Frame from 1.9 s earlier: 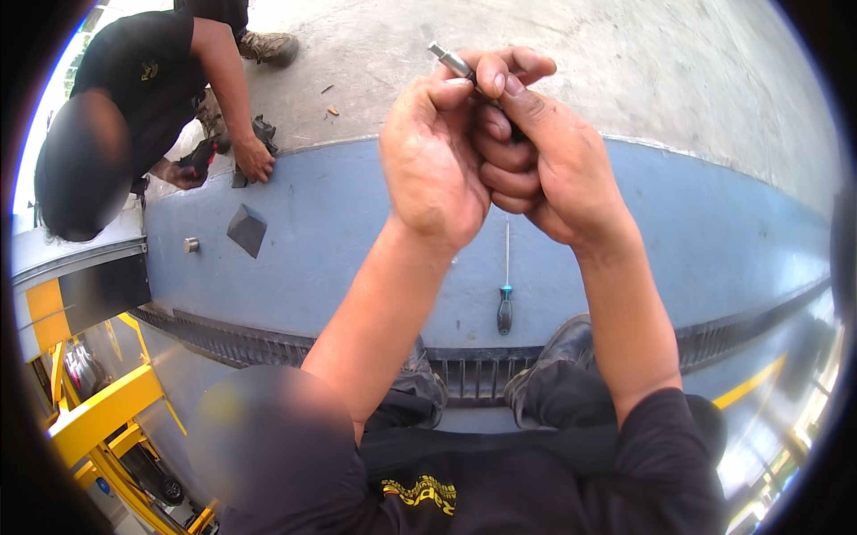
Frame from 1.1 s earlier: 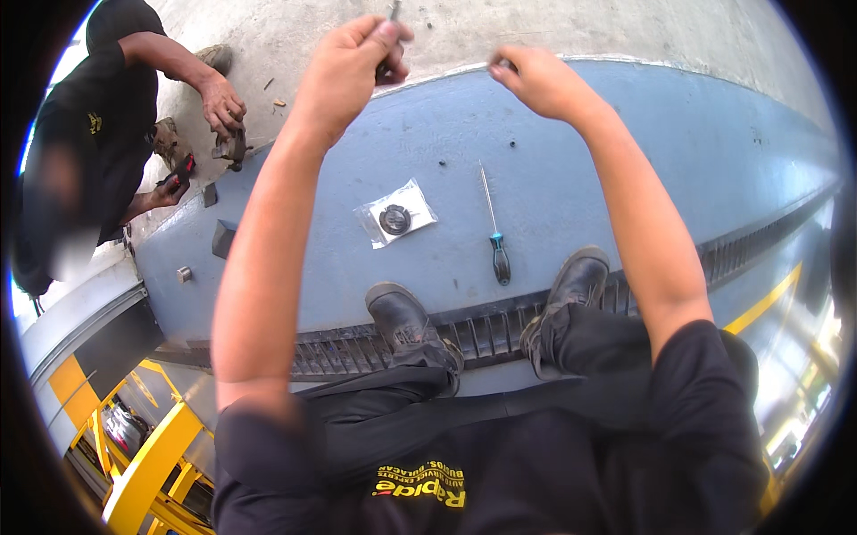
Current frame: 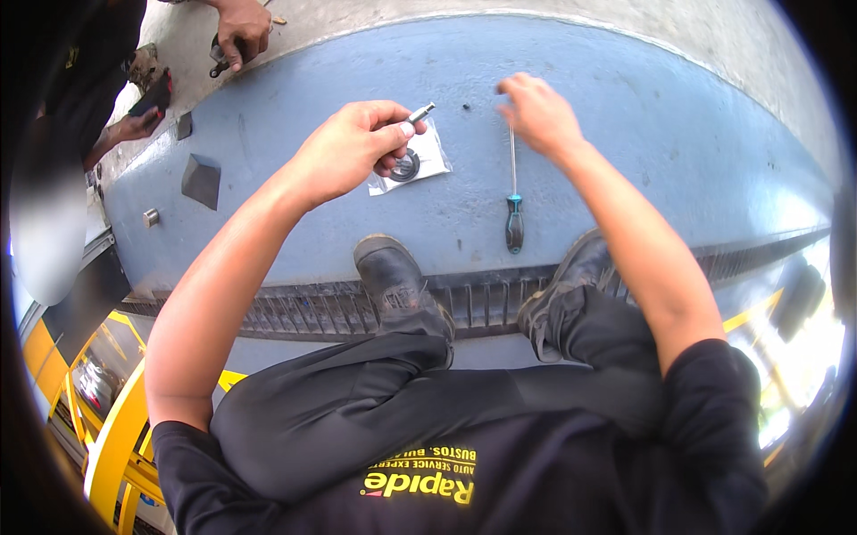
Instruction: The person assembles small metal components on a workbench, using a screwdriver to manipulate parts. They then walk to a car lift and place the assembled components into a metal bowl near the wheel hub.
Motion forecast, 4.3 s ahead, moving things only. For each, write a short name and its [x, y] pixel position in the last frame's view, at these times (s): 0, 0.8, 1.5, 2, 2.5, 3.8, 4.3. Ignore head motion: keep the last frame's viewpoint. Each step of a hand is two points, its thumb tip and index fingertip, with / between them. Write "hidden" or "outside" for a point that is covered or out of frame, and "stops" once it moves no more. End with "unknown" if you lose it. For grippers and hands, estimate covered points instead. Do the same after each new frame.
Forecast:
metal caliper guide pin: [412, 119] [429, 122] [416, 98] [418, 83] [403, 90] [399, 143] [412, 137]
small black rubber bushing: [466, 106] [450, 107] [441, 90] [458, 67] [435, 86] [418, 141] hidden
left hand: [409, 125]/[419, 134] [425, 131]/[435, 140] [411, 106]/[424, 117] [411, 96]/[430, 94] [394, 101]/[416, 104] [396, 145]/[398, 139] [420, 150]/[424, 130]
right hand: [509, 103]/[503, 91] [460, 104]/[449, 99] [444, 96]/[435, 85] [460, 79]/[443, 48] [449, 83]/[435, 65] [426, 135]/[422, 141] [560, 114]/[566, 95]

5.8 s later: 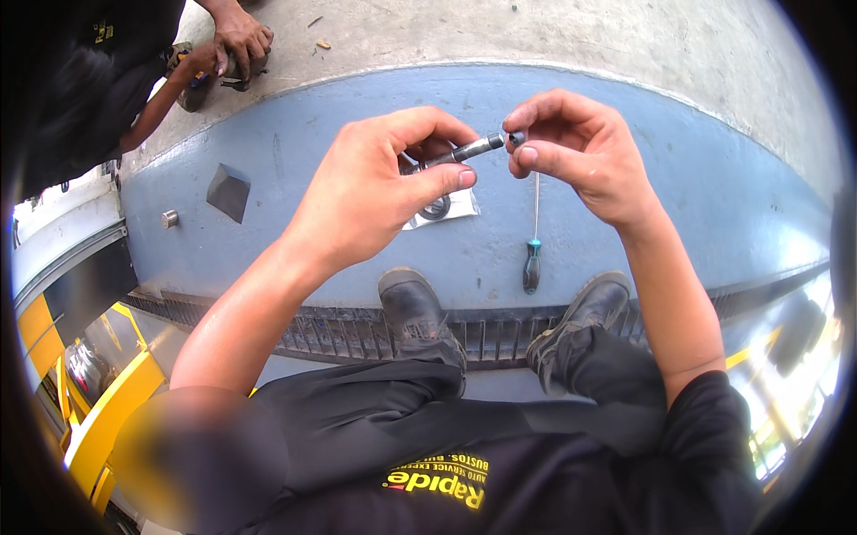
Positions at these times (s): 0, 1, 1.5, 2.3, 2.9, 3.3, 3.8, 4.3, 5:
metal caliper guide pin: [458, 154] [457, 174] [469, 228] [455, 198] [438, 166] [430, 153] [425, 154] hidden hidden
screwdriver with black and teal handle: [534, 239] [534, 239] [534, 239] [533, 237] [538, 215] [552, 237] [569, 237] [529, 228] [586, 130]
small black rubber bushing: [517, 138] [493, 168] [485, 177] [474, 191] [450, 149] [438, 134] [428, 132] hidden hidden
left hand: [466, 180]/[467, 152] [456, 188]/[456, 177] [462, 231]/[455, 232] [454, 197]/[467, 197] [444, 151]/[465, 162] [429, 134]/[466, 147] [414, 118]/[464, 139] [437, 113]/[463, 143] [534, 81]/[529, 96]
right hand: [523, 153]/[507, 125] [500, 175]/[484, 154] [485, 238]/[489, 232] [548, 225]/[556, 224] [540, 223]/[506, 189] [547, 232]/[495, 182] [565, 226]/[500, 174] [525, 227]/[487, 166] [599, 152]/[589, 123]

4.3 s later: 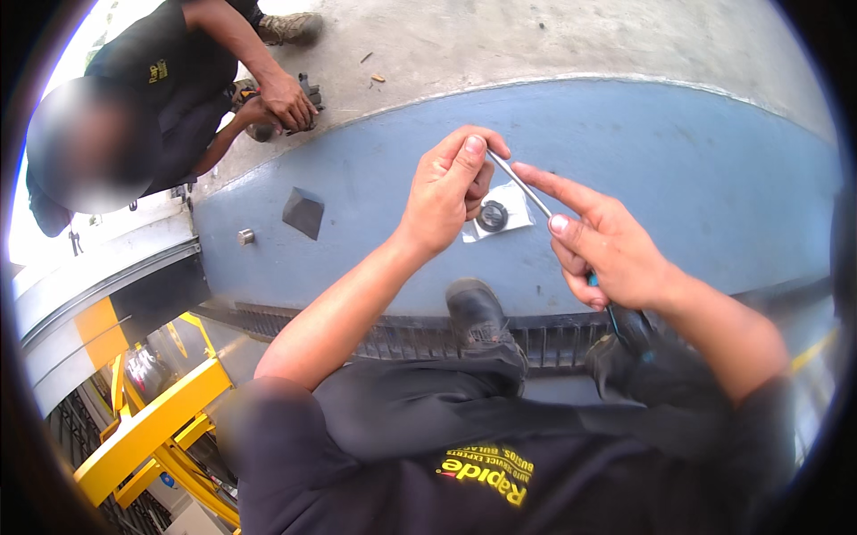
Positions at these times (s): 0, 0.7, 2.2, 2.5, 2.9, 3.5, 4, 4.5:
metal caliper guide pin: hidden hidden [500, 183] [503, 185] [518, 210] [496, 184] [458, 169] [431, 225]
screwdriver with black and teal handle: [562, 227] [629, 135] [570, 205] stops
small black rubber bushing: hidden hidden hidden hidden [532, 27] [532, 27] [532, 27] [547, 16]
left hand: [476, 137]/[502, 159] [566, 96]/[565, 111] [491, 194]/[502, 190] [493, 193]/[509, 192] [509, 214]/[522, 211] [495, 192]/[497, 178] [472, 168]/[480, 154] [446, 180]/[453, 191]
right hand: [556, 225]/[523, 177] [640, 155]/[628, 129] [531, 183]/[528, 174] [527, 182]/[521, 169] [548, 211]/[541, 200] [512, 166]/[512, 175] [545, 71]/[544, 58] [555, 25]/[553, 20]

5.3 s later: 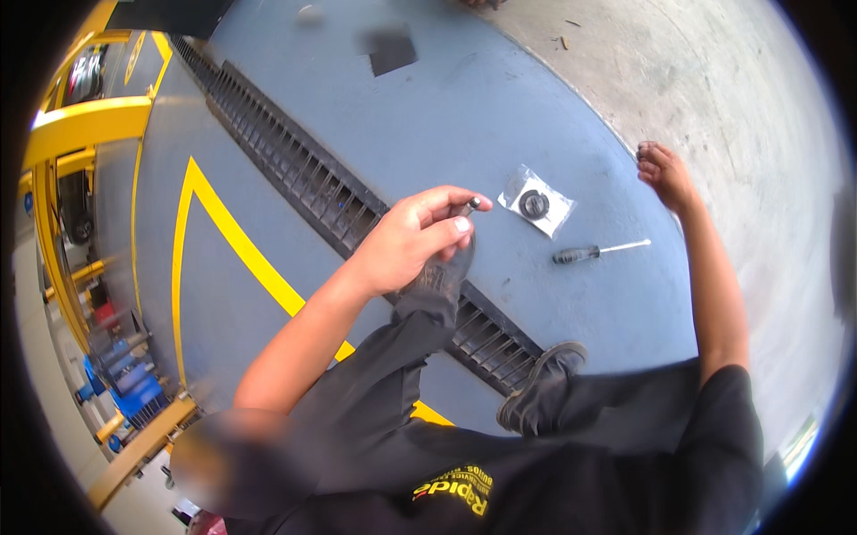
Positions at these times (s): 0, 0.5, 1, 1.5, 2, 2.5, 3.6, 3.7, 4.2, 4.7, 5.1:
metal caliper guide pin: [466, 210] [533, 314] [671, 401] [664, 322] [644, 284] [667, 289] [675, 330] [684, 346] [611, 320] [615, 321] [412, 119]
clear plastic bag of rubber seals: [536, 202] [536, 202] [536, 202] [536, 202] [536, 202] [536, 202] [536, 202] [536, 202] [536, 202] [557, 187] [539, 176]
small black rubber bushing: hidden hidden hidden [668, 268] [682, 284] [695, 301] hidden hidden hidden hidden hidden
left hand: [465, 224]/[481, 210] [499, 365]/[544, 296] [653, 452]/[671, 368] [645, 372]/[664, 304] [635, 332]/[634, 255] [663, 340]/[658, 263] [666, 377]/[678, 296] [666, 392]/[684, 309] [618, 368]/[619, 296] [653, 360]/[604, 320] [459, 138]/[449, 140]
right hand: [643, 148]/[638, 146] [635, 309]/[609, 287] [724, 353]/[697, 311] [737, 280]/[683, 230] [709, 282]/[665, 233] [786, 291]/[718, 277] [593, 226]/[591, 228] [588, 223]/[586, 225] [552, 195]/[562, 180] [581, 182]/[578, 179] [563, 182]/[564, 180]

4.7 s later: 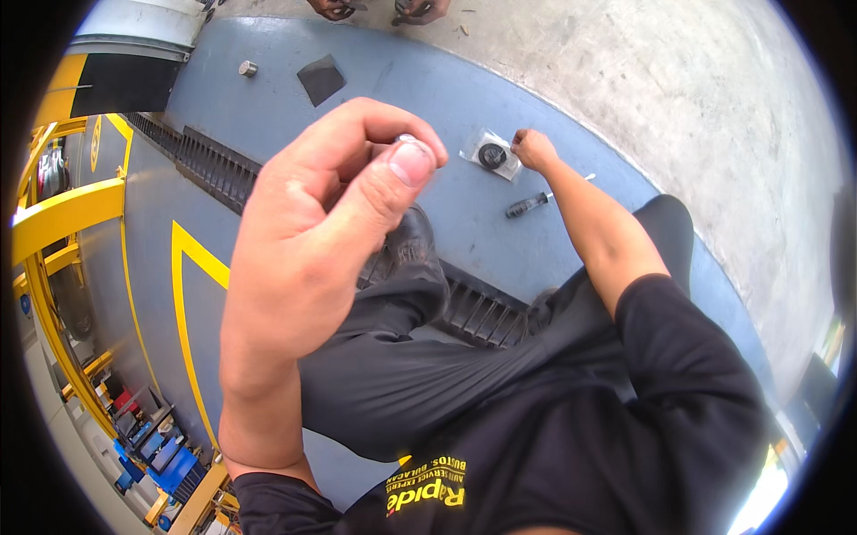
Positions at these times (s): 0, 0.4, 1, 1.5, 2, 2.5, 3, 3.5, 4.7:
metal caliper guide pin: [406, 140] [340, 124] [413, 169] [424, 161] [408, 162] [420, 168] [419, 167] [427, 167] [410, 173]
clear plastic bag of rubber seals: [494, 155] [466, 144] [381, 176] [392, 168] [400, 169] [413, 170] [419, 168] [427, 166] [416, 143]
left hand: [419, 140]/[427, 158] [376, 126]/[373, 132] [436, 168]/[429, 161] [436, 172]/[433, 169] [412, 163]/[411, 168] [426, 166]/[427, 166] [423, 165]/[422, 169] [432, 165]/[427, 165] [414, 150]/[439, 144]
right hand: [517, 145]/[515, 144] [496, 148]/[499, 147] [437, 169]/[443, 169] [450, 173]/[454, 174] [456, 170]/[455, 174] [442, 169]/[438, 163] [435, 172]/[442, 166] [441, 169]/[452, 161] [529, 184]/[526, 185]

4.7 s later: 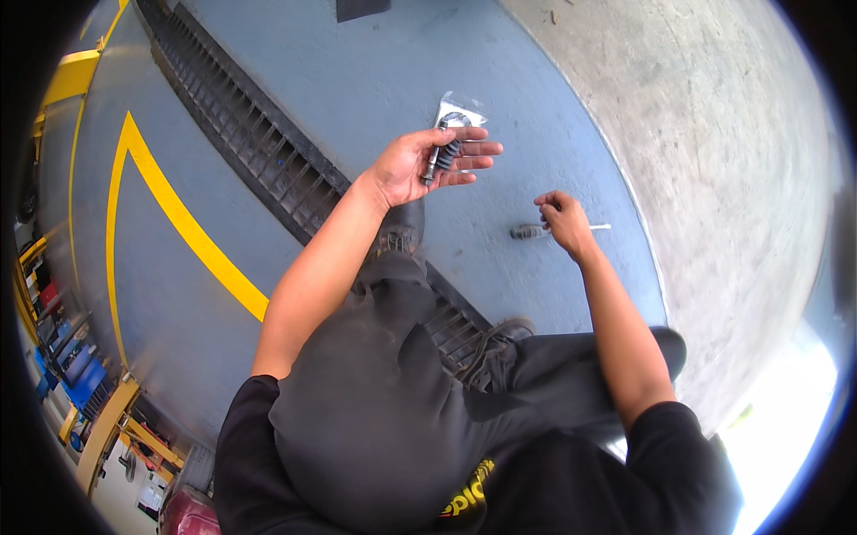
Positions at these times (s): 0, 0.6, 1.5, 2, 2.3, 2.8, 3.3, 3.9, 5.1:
metal caliper guide pin: [434, 155] [429, 157] [425, 155] [426, 147] [418, 150] [419, 159] [419, 159] [395, 180] [385, 172]
screwdriver with black and teal handle: [549, 229] [552, 230] [559, 232] [510, 172] [459, 184] stops
black ribbed rubber boot: [445, 160] [442, 165] [437, 160] [435, 153] [429, 154] hidden hidden [408, 172] [392, 151]
left hand: [452, 130]/[483, 134] [446, 144]/[486, 139] [443, 141]/[475, 137] [445, 125]/[461, 126] [435, 142]/[455, 129] [441, 165]/[457, 141] [442, 169]/[460, 135] [407, 147]/[422, 154] [378, 147]/[413, 133]
right hand: [545, 208]/[539, 206] [532, 221]/[533, 219] [541, 237]/[548, 236] [510, 178]/[511, 174] [508, 174]/[503, 172] [484, 155]/[480, 141] [460, 171]/[448, 154] [454, 163]/[458, 140] [471, 129]/[457, 134]

